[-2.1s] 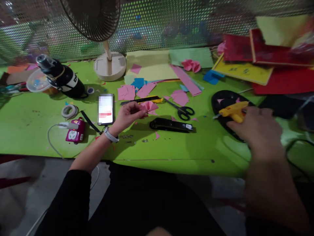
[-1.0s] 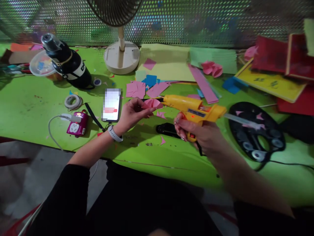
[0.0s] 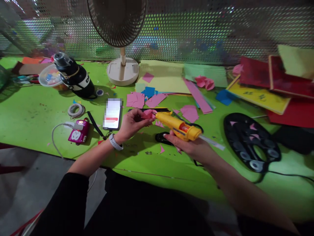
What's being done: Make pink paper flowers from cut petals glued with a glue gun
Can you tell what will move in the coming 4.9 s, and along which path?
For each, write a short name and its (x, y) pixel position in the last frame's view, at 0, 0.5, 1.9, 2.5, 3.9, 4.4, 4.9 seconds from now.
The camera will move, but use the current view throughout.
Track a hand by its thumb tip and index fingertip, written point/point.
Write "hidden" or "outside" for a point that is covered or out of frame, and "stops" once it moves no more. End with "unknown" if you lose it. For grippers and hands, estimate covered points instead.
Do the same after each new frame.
yellow hot glue gun: (180, 127) (178, 126) (247, 137) (247, 142) stops
folded pink paper petal: (149, 115) (149, 115) (146, 106) (136, 105) (143, 107) (145, 110) (157, 121)
left hand: (153, 121)/(143, 118) (153, 121)/(143, 119) (149, 110)/(142, 110) (137, 101)/(135, 104) (143, 109)/(140, 112) (145, 112)/(142, 114) (158, 118)/(155, 119)
right hand: (163, 136)/(170, 140) (162, 137)/(172, 141) (244, 145)/(251, 139) (147, 122)/(147, 122) (148, 124)/(154, 125) (156, 124)/(160, 128) (168, 135)/(168, 137)

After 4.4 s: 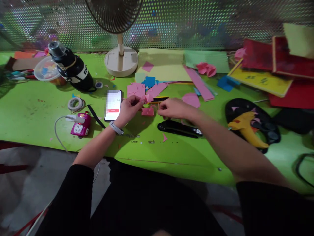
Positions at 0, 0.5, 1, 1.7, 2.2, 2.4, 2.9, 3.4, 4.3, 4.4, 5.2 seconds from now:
folded pink paper petal: (147, 99) (160, 108) (153, 107) (152, 124) (145, 97) (135, 79) (100, 60) (119, 73) (134, 87) (140, 89) (155, 101)
thin wooden stick: hidden hidden hidden hidden hidden hidden hidden hidden (152, 73) (159, 85) (161, 107)
left hand: (146, 101)/(144, 104) (161, 104)/(158, 107) (159, 105)/(157, 113) (167, 117)/(160, 123) (148, 93)/(148, 98) (136, 83)/(137, 87) (99, 70)/(106, 70) (120, 78)/(125, 81) (137, 90)/(140, 91) (141, 94)/(144, 94) (154, 108)/(157, 106)
right hand: (158, 114)/(162, 117) (171, 121)/(171, 124) (169, 122)/(169, 124) (171, 120)/(170, 119) (201, 115)/(197, 113) (210, 111)/(207, 110) (239, 99)/(234, 98) (138, 73)/(137, 61) (156, 78)/(150, 76) (165, 87)/(157, 85) (164, 109)/(158, 109)

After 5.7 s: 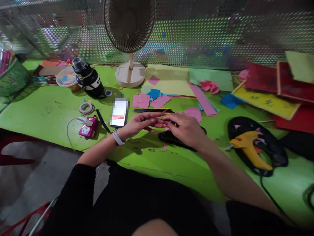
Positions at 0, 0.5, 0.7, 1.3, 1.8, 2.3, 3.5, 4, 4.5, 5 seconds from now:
folded pink paper petal: (159, 119) (161, 114) (161, 113) (161, 119) (161, 119) (158, 112) (158, 120) (158, 115) (157, 118) (157, 119)
left hand: (157, 121)/(163, 115) (157, 121)/(161, 118) (158, 122)/(162, 119) (158, 123)/(164, 118) (159, 123)/(163, 121) (158, 119)/(154, 119) (158, 122)/(159, 121) (156, 121)/(153, 122) (157, 121)/(156, 120) (157, 122)/(157, 120)
right hand: (165, 121)/(160, 121) (163, 122)/(159, 121) (164, 122)/(159, 122) (165, 124)/(161, 124) (164, 125)/(159, 125) (161, 124)/(157, 125) (160, 126)/(155, 126) (157, 126)/(154, 122) (157, 125)/(153, 124) (159, 124)/(154, 123)

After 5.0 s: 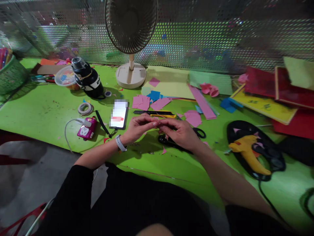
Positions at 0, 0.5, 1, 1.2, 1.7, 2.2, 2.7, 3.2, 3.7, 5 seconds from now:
folded pink paper petal: (158, 121) (158, 122) (157, 122) (157, 122) (158, 123) (154, 125) (155, 126) (155, 121) (159, 122) (162, 112)
thin wooden stick: hidden hidden hidden hidden hidden hidden hidden (170, 113) (173, 111) (160, 121)
left hand: (158, 125)/(157, 123) (158, 126)/(156, 125) (158, 125)/(157, 123) (158, 125)/(156, 124) (158, 126)/(155, 125) (158, 138)/(155, 136) (156, 143)/(155, 139) (157, 119)/(159, 123) (159, 124)/(160, 124) (157, 121)/(158, 118)
right hand: (159, 127)/(154, 126) (157, 128)/(154, 127) (158, 127)/(152, 127) (158, 127)/(154, 127) (155, 127)/(161, 131) (170, 127)/(159, 121) (159, 143)/(157, 142) (164, 119)/(163, 120) (166, 116)/(164, 117) (161, 122)/(159, 122)

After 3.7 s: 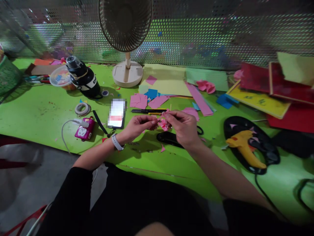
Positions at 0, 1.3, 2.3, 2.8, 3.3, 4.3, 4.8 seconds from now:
folded pink paper petal: (157, 121) (159, 110) (159, 114) (159, 116) (158, 120) (153, 120) (155, 120)
thin wooden stick: (170, 109) (157, 119) (158, 120) hidden hidden hidden hidden
left hand: (157, 122)/(158, 122) (154, 119)/(155, 117) (156, 123)/(155, 121) (156, 124)/(154, 123) (156, 124)/(155, 122) (154, 122)/(149, 123) (156, 124)/(153, 123)
right hand: (163, 115)/(162, 116) (159, 121)/(157, 120) (159, 123)/(158, 124) (158, 123)/(155, 124) (157, 124)/(155, 128) (153, 127)/(151, 124) (154, 125)/(151, 127)

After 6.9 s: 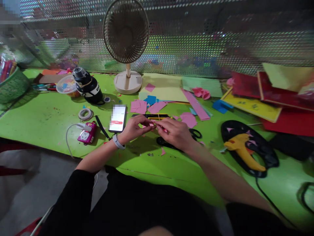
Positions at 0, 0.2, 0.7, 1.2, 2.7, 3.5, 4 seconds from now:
folded pink paper petal: (153, 125) (151, 125) (142, 119) hidden hidden hidden hidden
small partly made pink paper flower: hidden hidden (164, 128) (164, 128) (164, 128) (165, 124) (166, 115)
thin wooden stick: (159, 119) (161, 117) (164, 117) (144, 138) hidden hidden hidden
left hand: (154, 128)/(153, 125) (154, 128)/(152, 126) (142, 121)/(142, 123) (143, 126)/(144, 122) (158, 125)/(159, 122) (160, 124)/(162, 124) (163, 118)/(160, 117)
right hand: (158, 126)/(154, 123) (159, 124)/(155, 121) (165, 119)/(161, 117) (147, 144)/(145, 144) (199, 120)/(194, 122) (248, 144)/(243, 140) (244, 153)/(255, 147)

